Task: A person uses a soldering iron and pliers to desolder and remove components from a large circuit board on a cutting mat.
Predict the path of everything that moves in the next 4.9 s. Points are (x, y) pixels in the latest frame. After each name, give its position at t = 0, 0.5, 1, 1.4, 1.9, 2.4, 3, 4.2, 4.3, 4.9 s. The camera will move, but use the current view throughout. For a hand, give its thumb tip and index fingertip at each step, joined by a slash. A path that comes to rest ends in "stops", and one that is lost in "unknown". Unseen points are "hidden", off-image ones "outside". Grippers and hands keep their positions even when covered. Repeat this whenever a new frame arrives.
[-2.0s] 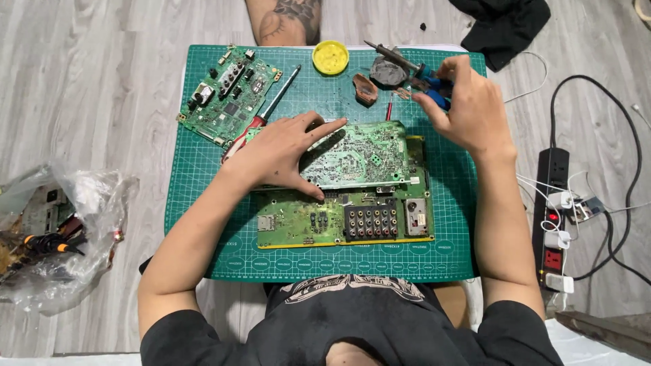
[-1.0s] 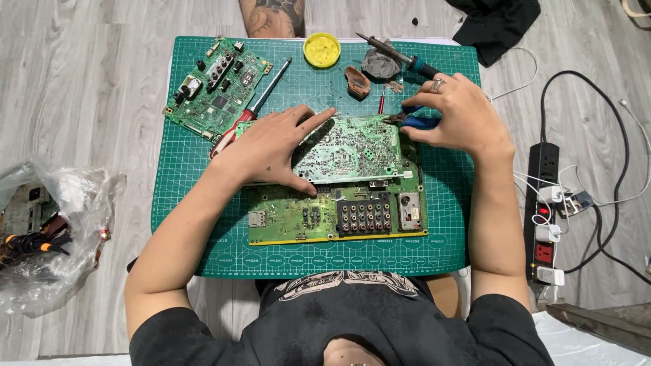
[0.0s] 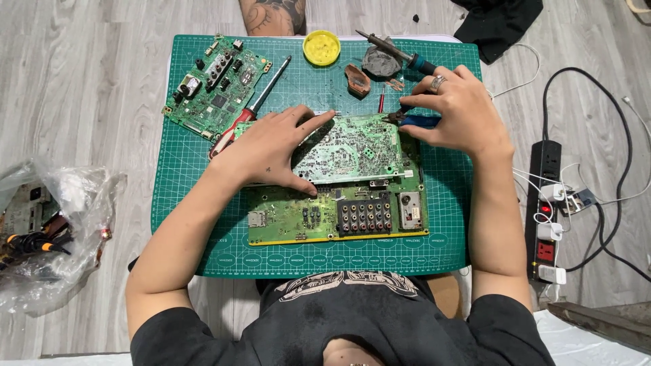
blue-handled cutting pliers: (409, 118) (407, 117) (407, 116) (409, 113) (418, 116) (427, 116) (434, 121) (434, 160) (434, 167) (429, 182)
right hand: (404, 124)/(402, 98) (401, 122)/(401, 96) (400, 121)/(406, 106) (403, 120)/(408, 106) (417, 107)/(413, 109) (424, 105)/(422, 111) (433, 113)/(430, 118) (443, 162)/(432, 161) (444, 167)/(431, 166) (444, 183)/(427, 183)

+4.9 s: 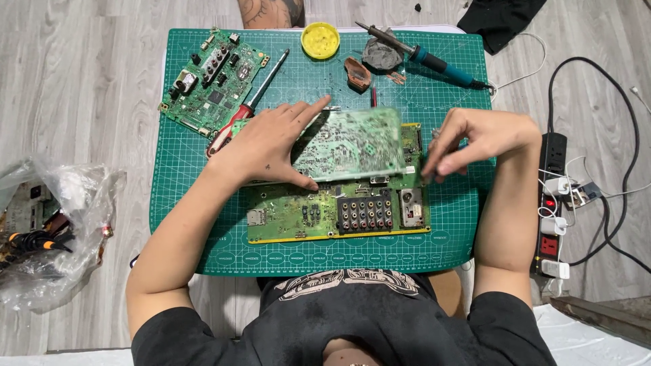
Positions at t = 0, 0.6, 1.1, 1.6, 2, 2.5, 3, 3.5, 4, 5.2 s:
blue-handled cutting pliers: (431, 175) (423, 146) (412, 123) (390, 136) (391, 138) (389, 134) (392, 132) (395, 130) (396, 131) (373, 142)
left hand: (311, 189)/(324, 92) (315, 195)/(328, 95) (324, 122)/(347, 112) (349, 141)/(345, 112) (345, 137)/(340, 127) (343, 134)/(336, 134) (345, 135)/(335, 135) (340, 128)/(332, 131) (332, 124)/(327, 128) (344, 151)/(346, 150)
right hand: (447, 175)/(429, 176) (433, 148)/(419, 145) (399, 128)/(391, 120) (381, 146)/(372, 136) (382, 147)/(372, 137) (382, 142)/(374, 132) (383, 140)/(376, 131) (385, 139)/(377, 130) (389, 138)/(379, 128) (360, 145)/(353, 134)

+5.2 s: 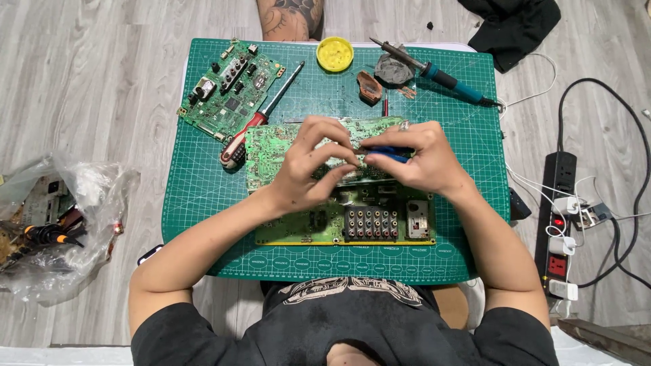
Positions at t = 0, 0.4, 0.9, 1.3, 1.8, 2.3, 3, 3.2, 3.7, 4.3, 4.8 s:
blue-handled cutting pliers: (384, 154) (390, 138) (384, 145) (385, 138) stops
left hand: (356, 161)/(358, 161) (338, 122)/(332, 127) (335, 124)/(330, 133) (335, 128)/(336, 131) (331, 123)/(333, 127) (328, 123)/(322, 136) (328, 118)/(332, 118) (335, 124)/(333, 127) (341, 134)/(334, 136) (341, 133)/(337, 133) (334, 124)/(334, 127)
right hand: (371, 156)/(364, 146) (377, 139)/(373, 131) (371, 146)/(365, 138) (374, 140)/(370, 131) (372, 146)/(375, 128) stops

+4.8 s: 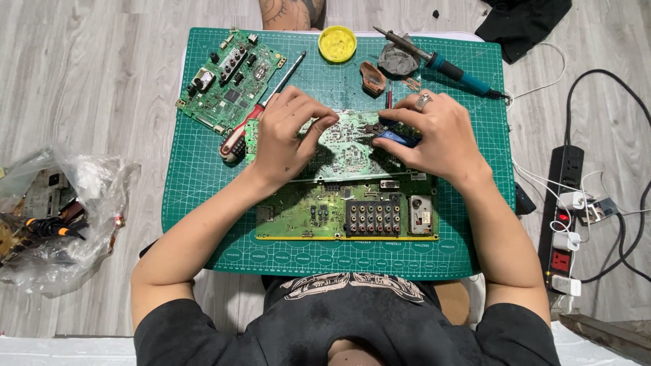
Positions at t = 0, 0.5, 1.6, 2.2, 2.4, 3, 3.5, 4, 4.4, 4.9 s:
left hand: (337, 116)/(337, 119) (341, 123)/(346, 118) (346, 129)/(349, 102) (346, 130)/(350, 99) (346, 130)/(351, 98) (344, 132)/(344, 89) (347, 138)/(342, 91) (347, 138)/(341, 87) (346, 139)/(338, 85) (344, 134)/(332, 89)
right hand: (378, 139)/(383, 119) (381, 125)/(388, 99) (368, 136)/(375, 110) (369, 137)/(373, 112) (370, 138)/(373, 114) (370, 139)/(379, 113) (368, 144)/(382, 116) (367, 146)/(379, 118) (368, 146)/(372, 123) (369, 143)/(369, 123)

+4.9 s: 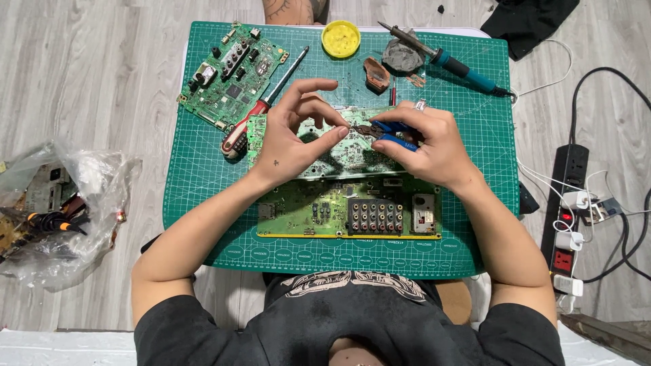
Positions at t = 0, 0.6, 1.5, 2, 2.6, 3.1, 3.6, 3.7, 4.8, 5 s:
right hand: (373, 141)/(373, 121) (370, 141)/(373, 114) (367, 146)/(372, 115) (371, 148)/(375, 122) (371, 143)/(371, 120) (372, 142)/(371, 121) (370, 147)/(395, 136) (369, 148)/(397, 141) (373, 152)/(404, 152) (374, 146)/(405, 148)

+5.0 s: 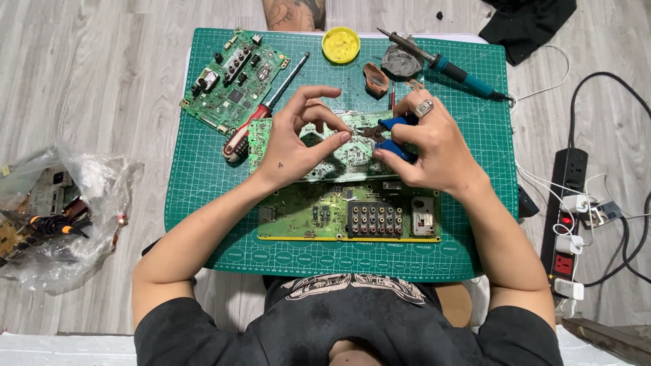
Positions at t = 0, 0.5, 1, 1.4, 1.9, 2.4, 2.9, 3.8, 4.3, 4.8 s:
blue-handled cutting pliers: (387, 136) (392, 128) (394, 125) (396, 120) (393, 122) (393, 127) (401, 130) (406, 135) (415, 128) (409, 138)
left hand: (349, 136)/(340, 95) (337, 116)/(346, 108) (342, 118)/(341, 118) (338, 113)/(338, 117) (338, 115)/(339, 121) (332, 112)/(336, 113) (314, 109)/(331, 107) (325, 122)/(330, 107) (348, 177)/(343, 106) (337, 199)/(348, 100)
right hand: (374, 150)/(405, 151) (380, 139)/(407, 143) (385, 138)/(409, 142) (388, 133)/(411, 142) (386, 134)/(412, 140) (387, 137)/(407, 136) (394, 136)/(415, 133) (395, 145)/(419, 138) (404, 136)/(435, 135) (397, 143)/(422, 140)

